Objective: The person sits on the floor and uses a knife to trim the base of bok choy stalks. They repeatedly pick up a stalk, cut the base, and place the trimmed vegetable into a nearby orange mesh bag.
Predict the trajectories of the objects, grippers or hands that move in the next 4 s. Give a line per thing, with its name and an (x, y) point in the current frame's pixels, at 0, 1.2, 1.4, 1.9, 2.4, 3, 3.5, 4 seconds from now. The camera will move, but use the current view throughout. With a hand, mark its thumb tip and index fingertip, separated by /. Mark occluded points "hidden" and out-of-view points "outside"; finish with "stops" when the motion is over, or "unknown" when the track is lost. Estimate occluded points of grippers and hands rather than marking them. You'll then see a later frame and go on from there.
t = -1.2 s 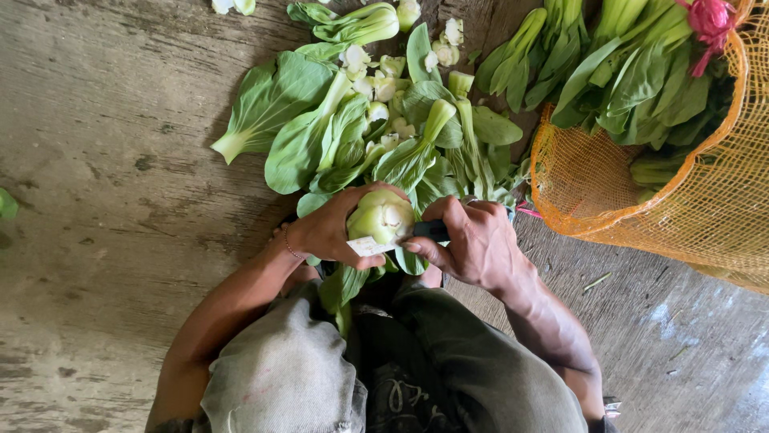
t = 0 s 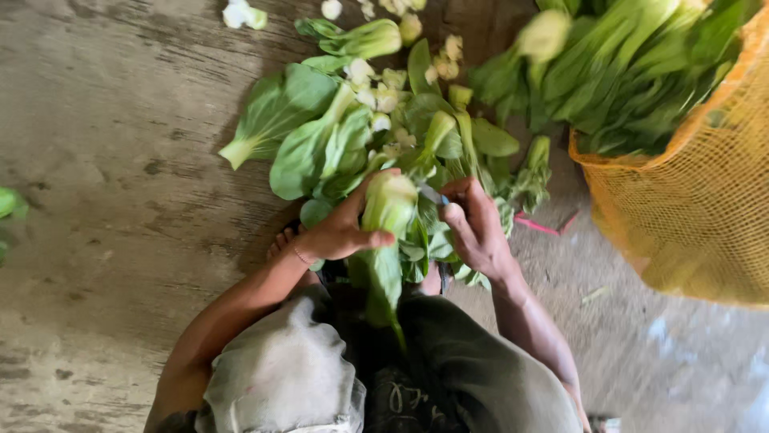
knife with dark handle: (435, 196) (459, 154) (462, 148) (485, 80) (477, 78) (374, 250) (424, 226) (400, 217)
large bok choy head: hidden (504, 25) (504, 25) (504, 25) (501, 31) (336, 167) (351, 152) (380, 184)
left hand: (392, 238)/(397, 172) outside (309, 90)/(290, 62) (351, 163)/(349, 145) (357, 166)/(356, 150) (321, 126)/(362, 123) (375, 188)/(342, 103) (405, 222)/(372, 146)
right hand: (450, 209)/(449, 199) (437, 183)/(428, 184) (447, 159)/(467, 157) (464, 78)/(535, 24) (472, 84)/(483, 80) (395, 253)/(376, 214) (430, 235)/(433, 196) (411, 228)/(439, 197)

